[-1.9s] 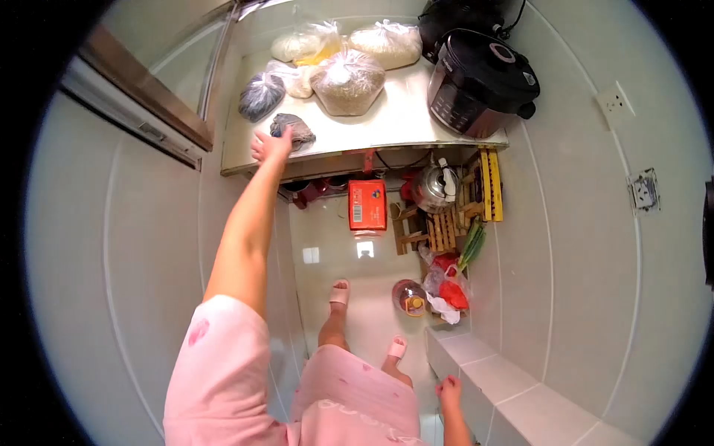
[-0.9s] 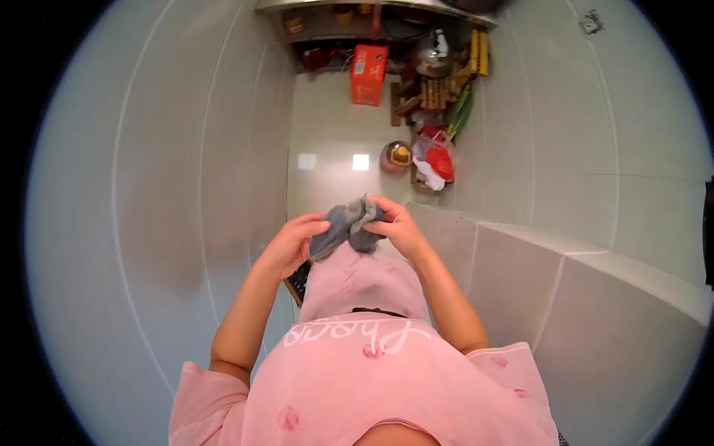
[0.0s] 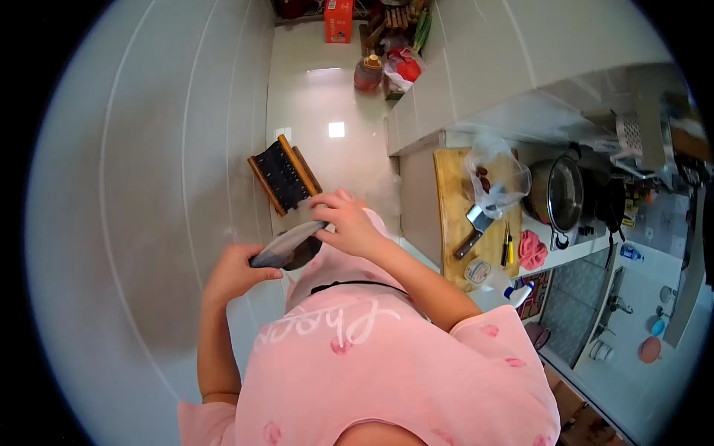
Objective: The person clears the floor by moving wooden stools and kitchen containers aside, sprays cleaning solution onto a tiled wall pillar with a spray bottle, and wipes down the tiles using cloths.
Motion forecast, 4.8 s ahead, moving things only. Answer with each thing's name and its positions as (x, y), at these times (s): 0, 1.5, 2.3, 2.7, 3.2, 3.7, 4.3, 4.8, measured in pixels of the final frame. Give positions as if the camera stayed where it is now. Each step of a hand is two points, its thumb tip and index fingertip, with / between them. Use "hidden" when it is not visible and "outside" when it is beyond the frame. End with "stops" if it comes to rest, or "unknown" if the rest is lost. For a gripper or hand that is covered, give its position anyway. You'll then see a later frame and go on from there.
blue-grey checked cloth: (290, 246) (325, 205) (299, 190) (295, 143) (334, 125) (268, 126) (315, 221) (345, 233)
empty clear plastic bag: (385, 195) (385, 195) (378, 159) (385, 61) (410, 42) (396, 59) stops
left hand: (272, 269)/(268, 257) (313, 231)/(313, 231) (292, 209)/(293, 209) (285, 172)/(287, 170) (314, 143)/(315, 143) (263, 153)/(268, 143) (241, 213)/(247, 162) (226, 193)/(245, 147)
right hand: (317, 230)/(316, 218) (365, 203)/(363, 201) (385, 160)/(386, 151) (407, 51)/(416, 48) (396, 66)/(403, 60) (321, 175)/(323, 174) (398, 215)/(366, 198) (463, 251)/(431, 232)

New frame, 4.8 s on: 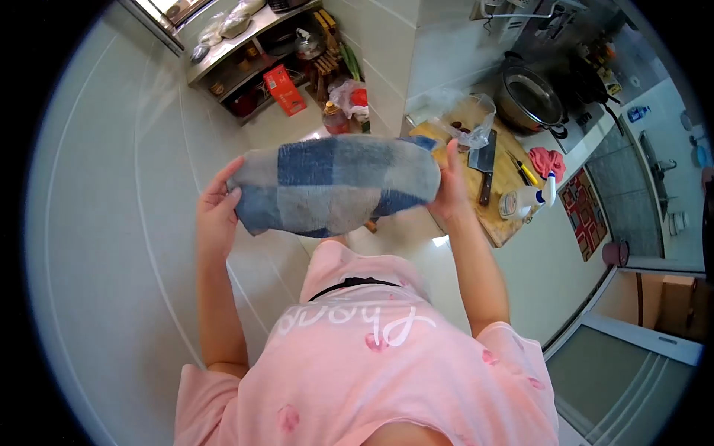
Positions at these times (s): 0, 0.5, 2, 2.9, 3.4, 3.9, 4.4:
blue-grey checked cloth: (335, 184) (326, 164) (341, 205) (255, 180) (265, 179) (226, 164) (188, 206)
white spray bottle with blue trigger: (524, 201) (524, 201) (527, 200) (449, 245) (409, 226) (414, 199) (460, 202)
left hand: (241, 192)/(243, 160) (252, 150)/(259, 140) (329, 205)/(332, 194) (244, 178)/(246, 169) (250, 166)/(256, 167) (205, 162)/(208, 153) (166, 197)/(176, 184)
right hand: (431, 148)/(402, 154) (395, 164)/(402, 157) (529, 192)/(554, 192) (442, 223)/(474, 201) (379, 208)/(419, 192) (399, 175)/(421, 145) (451, 179)/(463, 152)

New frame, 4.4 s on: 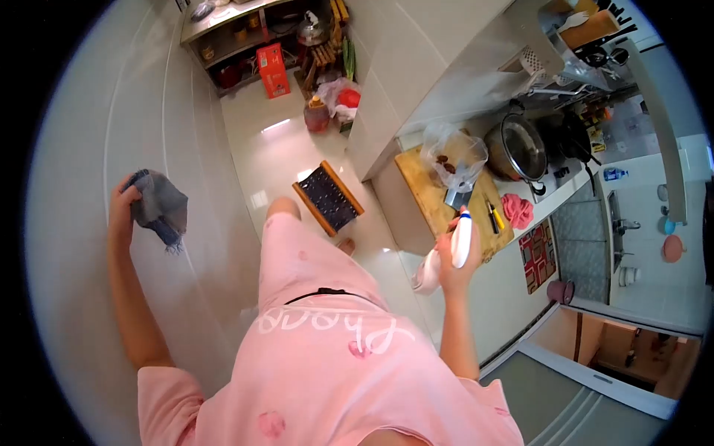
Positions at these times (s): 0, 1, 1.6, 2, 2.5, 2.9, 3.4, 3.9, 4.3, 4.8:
blue-grey checked cloth: (161, 207) (171, 204) (174, 203) (178, 199) (172, 169) (143, 93) (133, 100) (135, 77) (144, 74) (165, 59)
white spray bottle with blue trigger: (443, 256) (461, 252) (438, 219) (432, 188) (370, 88) outside outside outside outside outside
left hand: (138, 194)/(149, 178) (145, 192)/(150, 176) (149, 193)/(156, 181) (154, 192)/(160, 179) (145, 166)/(153, 156) (126, 93)/(133, 90) (115, 99)/(125, 95) (115, 76)/(125, 74) (129, 71)/(139, 71) (151, 57)/(162, 58)
right hand: (442, 238)/(460, 215) (454, 236)/(473, 213) (430, 211)/(443, 184) (418, 191)/(429, 160) (364, 127)/(369, 103) (317, 13)/(323, 7) outside outside outside outside

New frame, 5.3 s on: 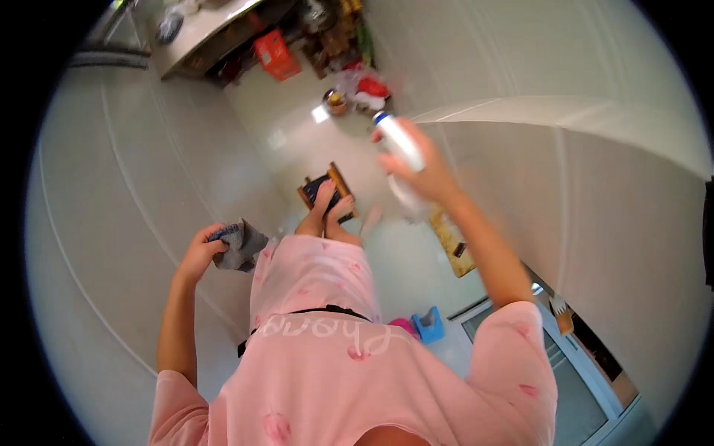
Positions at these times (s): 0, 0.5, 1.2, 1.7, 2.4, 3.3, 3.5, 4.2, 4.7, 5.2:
blue-grey checked cloth: (238, 245) (392, 262) hidden hidden hidden hidden (679, 328) (398, 402) (364, 359) (330, 373)
white spray bottle with blue trigger: (404, 167) outside hidden hidden hidden hidden hidden outside outside hidden
left hand: (225, 248)/(232, 237) (336, 263)/(371, 203) unknown
right hand: (382, 162)/(382, 136) outside unknown

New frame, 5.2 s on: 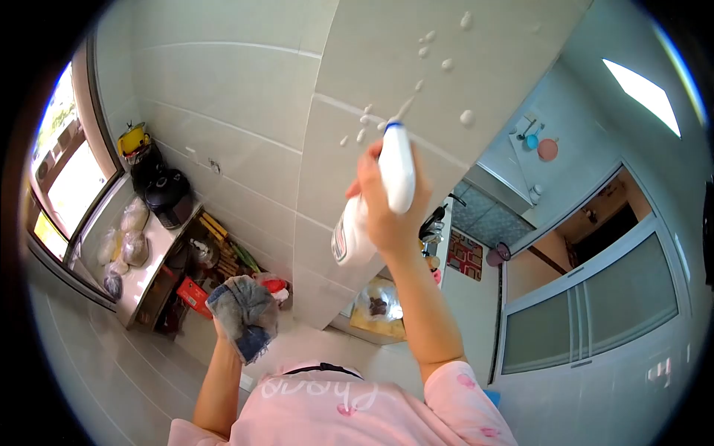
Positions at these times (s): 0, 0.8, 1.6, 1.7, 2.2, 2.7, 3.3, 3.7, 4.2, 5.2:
blue-grey checked cloth: (244, 316) (240, 317) (241, 318) (240, 319) (241, 319) (239, 316) (245, 326) (260, 333) (275, 325) hidden
white spray bottle with blue trigger: (368, 210) (350, 283) (349, 317) (347, 317) (351, 335) (340, 345) (334, 352) (345, 351) (366, 324) (523, 230)
left hand: (233, 286)/(239, 297) (232, 288)/(237, 299) (232, 292)/(243, 295) (233, 293)/(244, 297) (236, 291)/(243, 299) (235, 288)/(240, 295) (236, 298)/(247, 299) (253, 307)/(263, 310) (269, 298)/(273, 310) unknown
right hand: (368, 163)/(371, 161) (339, 267)/(345, 263) (340, 316)/(347, 311) (339, 316)/(345, 312) (345, 337)/(352, 333) (335, 349)/(341, 342) (330, 357)/(335, 349) (342, 354)/(347, 347) (358, 322)/(364, 313) (555, 194)/(553, 166)

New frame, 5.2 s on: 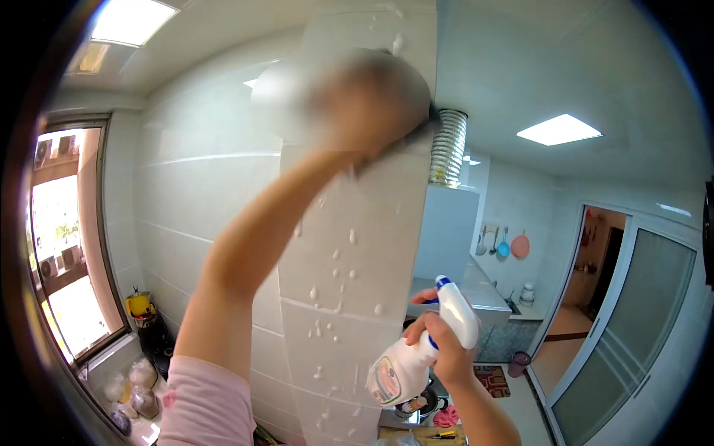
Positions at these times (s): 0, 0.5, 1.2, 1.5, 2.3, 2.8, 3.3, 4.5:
blue-grey checked cloth: (385, 106) (396, 113) (404, 27) (367, 19) (331, 31) (310, 199) (332, 181) (364, 143)
white spray bottle with blue trigger: (415, 351) (451, 258) (470, 147) (446, 167) (450, 190) (456, 259) (432, 276) (438, 293)
left hand: (402, 106)/(382, 66) (412, 113)/(423, 84) (427, 29)/(429, 12) (395, 12)/(396, 1) (356, 2)/outside (330, 181)/(300, 151) (336, 189)/(363, 168) (380, 132)/(400, 112)
right hand: (430, 317)/(426, 298) (489, 180)/(469, 177) (509, 50)/(494, 43) (483, 77)/(469, 72) (478, 99)/(462, 90) (499, 175)/(473, 148) (475, 203)/(454, 177) (478, 236)/(459, 208)

